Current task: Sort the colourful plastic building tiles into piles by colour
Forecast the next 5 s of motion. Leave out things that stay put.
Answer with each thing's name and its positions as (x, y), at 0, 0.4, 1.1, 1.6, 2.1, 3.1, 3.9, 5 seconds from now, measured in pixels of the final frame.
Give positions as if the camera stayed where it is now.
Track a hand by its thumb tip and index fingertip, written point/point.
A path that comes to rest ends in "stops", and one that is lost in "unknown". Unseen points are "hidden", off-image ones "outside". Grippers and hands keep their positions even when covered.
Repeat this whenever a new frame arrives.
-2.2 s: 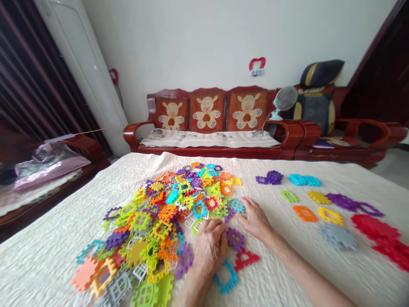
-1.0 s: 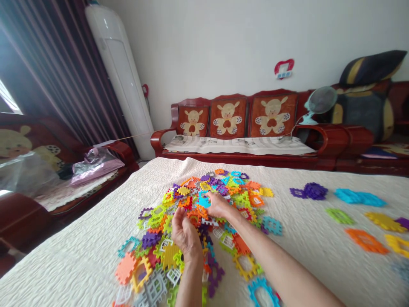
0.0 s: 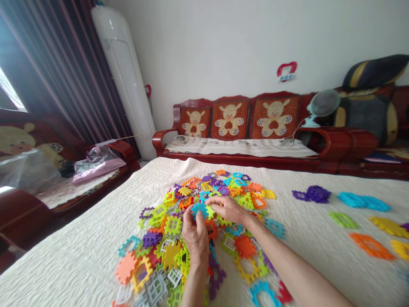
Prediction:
solid light blue tile: (199, 210) (189, 209) (187, 209) (231, 218) (288, 266) (306, 292) (308, 288) (332, 259)
light blue toothed tile: (219, 187) (219, 187) (217, 187) (236, 216) (289, 259) (319, 299) (317, 292) (336, 259)
left hand: (199, 211)/(193, 206) (187, 212)/(182, 210) (186, 212)/(180, 207) (230, 217)/(229, 214) (298, 269)/(285, 254) (322, 298)/(305, 272) (320, 297)/(302, 266) outside
right hand: (214, 205)/(207, 204) (216, 211)/(212, 206) (208, 200)/(207, 201) (249, 219)/(240, 211) (317, 294)/(297, 265) outside/(320, 279) outside/(316, 277) (346, 272)/(349, 247)

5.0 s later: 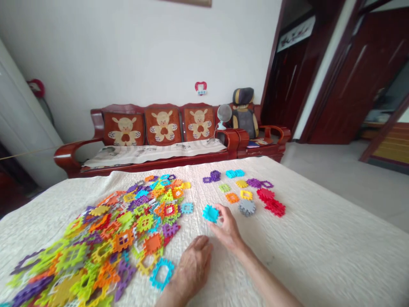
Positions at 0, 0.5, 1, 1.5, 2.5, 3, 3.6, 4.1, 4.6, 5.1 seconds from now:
solid light blue tile: (211, 214) (224, 187) (231, 172) stops
light blue toothed tile: (211, 213) (224, 186) (231, 171) stops

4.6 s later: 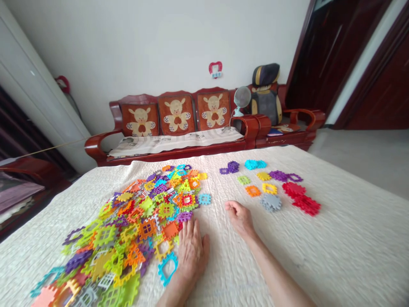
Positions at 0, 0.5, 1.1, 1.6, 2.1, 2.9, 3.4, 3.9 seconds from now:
left hand: (201, 236)/(196, 221) (204, 236)/(199, 221) (196, 234)/(196, 218) (196, 235)/(196, 219) (199, 238)/(207, 238) (162, 231)/(156, 217) (168, 229)/(162, 214) (153, 229)/(153, 221)
right hand: (231, 208)/(224, 205) (230, 207)/(225, 205) (229, 208)/(227, 205) (217, 206)/(215, 202) (219, 226)/(212, 223) (221, 223)/(217, 221) stops

